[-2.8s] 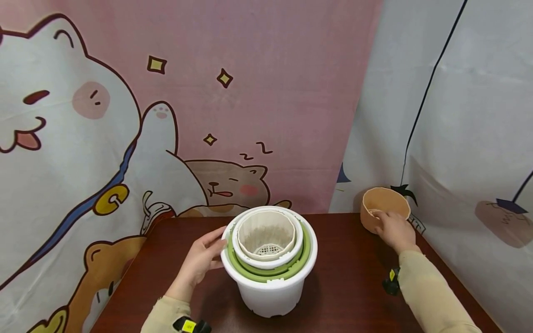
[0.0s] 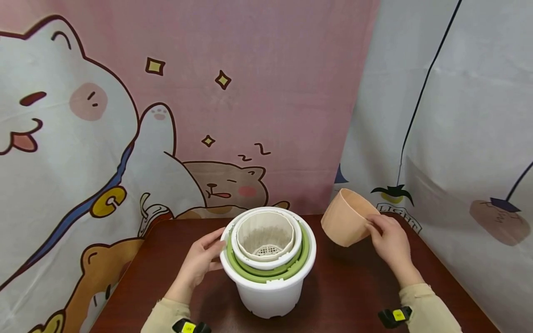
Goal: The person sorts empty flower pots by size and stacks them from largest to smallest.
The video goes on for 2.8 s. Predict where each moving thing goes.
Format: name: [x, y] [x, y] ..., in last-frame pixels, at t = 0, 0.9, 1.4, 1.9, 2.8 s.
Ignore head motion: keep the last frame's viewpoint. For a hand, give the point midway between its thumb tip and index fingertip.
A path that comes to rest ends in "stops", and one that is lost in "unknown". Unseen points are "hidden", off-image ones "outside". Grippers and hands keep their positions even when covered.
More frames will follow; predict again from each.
small peach-orange flower pot: [349, 218] [323, 189] [298, 188] [278, 203] [265, 223]
right hand: [373, 223] [351, 201] [329, 201] [309, 214] [295, 229]

